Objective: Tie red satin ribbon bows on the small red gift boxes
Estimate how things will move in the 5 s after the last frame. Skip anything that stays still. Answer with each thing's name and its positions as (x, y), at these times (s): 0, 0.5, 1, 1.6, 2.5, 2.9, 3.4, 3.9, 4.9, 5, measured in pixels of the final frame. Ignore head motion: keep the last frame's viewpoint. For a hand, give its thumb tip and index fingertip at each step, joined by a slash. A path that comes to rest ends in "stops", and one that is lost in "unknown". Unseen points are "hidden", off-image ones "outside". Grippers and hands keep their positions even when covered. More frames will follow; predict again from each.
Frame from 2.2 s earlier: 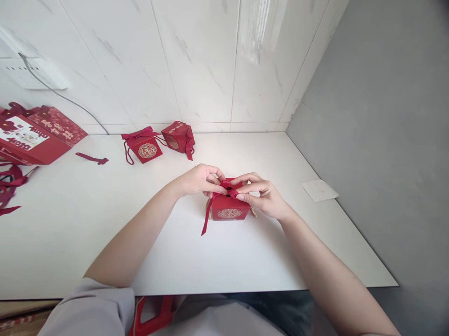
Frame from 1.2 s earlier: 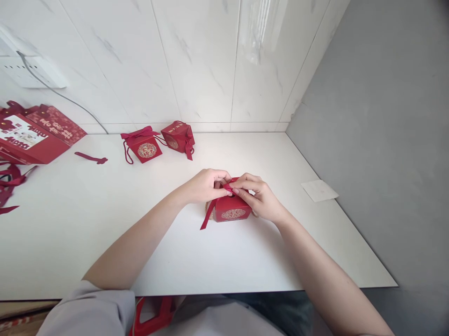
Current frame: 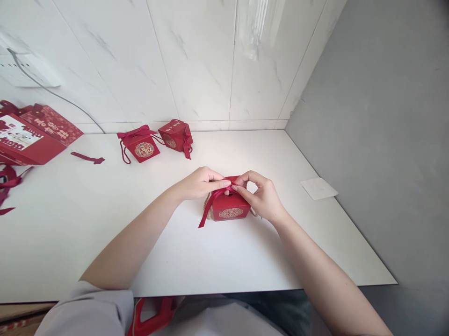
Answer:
left hand: (232, 183)/(229, 195) (231, 183)/(229, 195) (231, 183)/(227, 195) (231, 183)/(228, 194) (230, 189)/(232, 192) (229, 185)/(232, 192) (226, 192)/(233, 190) (225, 192)/(235, 181) (229, 188)/(229, 191) (229, 186)/(228, 192)
right hand: (235, 185)/(236, 188) (235, 185)/(235, 189) (231, 191)/(233, 192) (233, 190)/(236, 184) (232, 187)/(235, 189) (234, 188)/(235, 192) (237, 189)/(238, 197) (234, 189)/(229, 191) stops

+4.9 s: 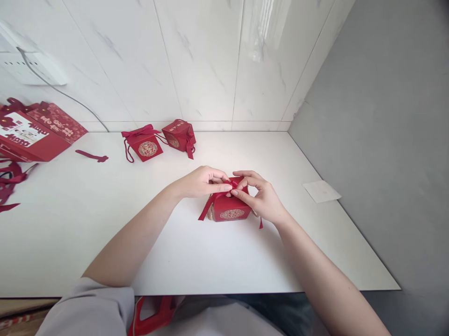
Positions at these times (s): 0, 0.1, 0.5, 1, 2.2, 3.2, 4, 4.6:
right hand: (233, 191)/(235, 195) (233, 191)/(235, 193) (232, 194)/(232, 187) (255, 188)/(253, 196) (251, 192)/(254, 202) (234, 191)/(226, 193) (241, 182)/(234, 185) (236, 187)/(227, 188)

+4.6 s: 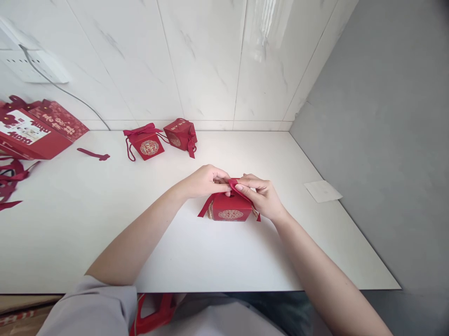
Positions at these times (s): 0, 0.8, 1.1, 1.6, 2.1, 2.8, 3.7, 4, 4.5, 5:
left hand: (232, 189)/(234, 193) (232, 189)/(234, 193) (231, 192)/(233, 195) (234, 190)/(231, 197) (233, 192)/(234, 196) (227, 187)/(238, 191) (228, 193)/(235, 194) (228, 189)/(233, 193) (224, 189)/(226, 185) (222, 187)/(224, 190)
right hand: (238, 186)/(229, 187) (234, 191)/(227, 193) (234, 189)/(228, 189) (233, 194)/(232, 186) (233, 189)/(238, 188) (237, 194)/(233, 198) (238, 195)/(237, 196) (239, 191)/(236, 190) (235, 189)/(231, 190) (235, 189)/(232, 192)

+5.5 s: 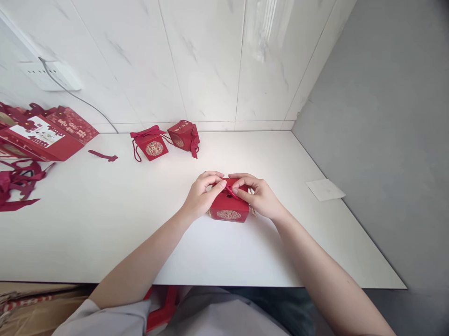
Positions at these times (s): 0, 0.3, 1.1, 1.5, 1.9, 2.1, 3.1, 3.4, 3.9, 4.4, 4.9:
red satin ribbon: (229, 188) (230, 188) (229, 189) (230, 190) (229, 190) (229, 191) (231, 201) stops
left hand: (225, 181)/(226, 189) (224, 184)/(225, 190) (214, 187)/(215, 194) (215, 190)/(220, 183) (217, 194)/(220, 190) (219, 195)/(217, 194) (226, 200)/(225, 208) (223, 188)/(220, 204) (215, 188)/(214, 198) (223, 197)/(221, 207) (220, 192)/(211, 205)
right hand: (234, 189)/(232, 191) (236, 186)/(234, 191) (247, 185)/(248, 189) (247, 180)/(245, 181) (242, 184)/(242, 190) (241, 186)/(242, 193) (239, 194)/(243, 203) (240, 190)/(244, 204) (242, 191)/(245, 204) (243, 190)/(241, 201) (242, 191)/(245, 203)

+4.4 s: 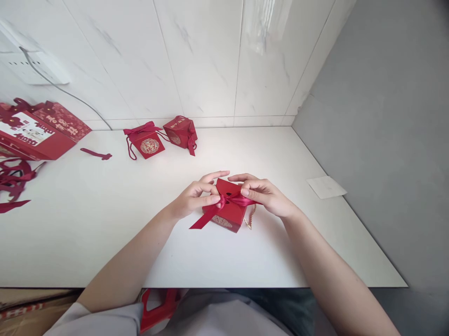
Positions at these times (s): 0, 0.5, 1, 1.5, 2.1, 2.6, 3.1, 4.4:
red satin ribbon: (228, 199) (228, 199) (229, 199) (229, 199) (224, 188) stops
left hand: (221, 198)/(219, 208) (218, 192)/(209, 206) (219, 193)/(213, 208) (217, 184)/(210, 199) (213, 180)/(208, 198) (217, 183)/(210, 199) (216, 181)/(209, 198) (214, 189)/(227, 175)
right hand: (242, 190)/(240, 202) (241, 191)/(244, 204) (246, 188)/(242, 190) (252, 211)/(257, 207) (258, 183)/(259, 187) (264, 183)/(261, 194) (243, 188)/(246, 203) (245, 201)/(250, 202)

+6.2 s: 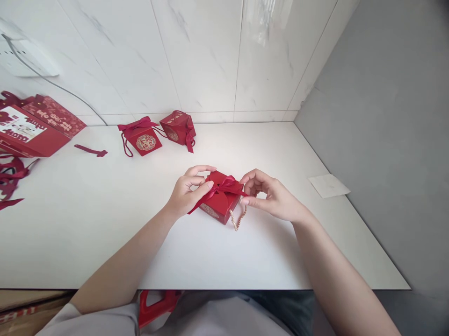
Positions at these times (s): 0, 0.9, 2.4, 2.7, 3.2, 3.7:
small red gift box with gold emblem and gold cord: (220, 197) (222, 200) (220, 203) (220, 204) (224, 210) (224, 211)
red satin ribbon: (220, 188) (222, 190) (220, 194) (220, 195) (222, 202) (223, 203)
left hand: (213, 183)/(210, 199) (216, 185)/(214, 200) (212, 181)/(203, 199) (213, 184)/(210, 199) (218, 190)/(213, 206) (218, 194)/(207, 207)
right hand: (242, 198)/(241, 187) (236, 185)/(236, 195) (240, 197)/(257, 210) (257, 198)/(259, 200) (238, 200)/(240, 207) (239, 199)/(246, 212)

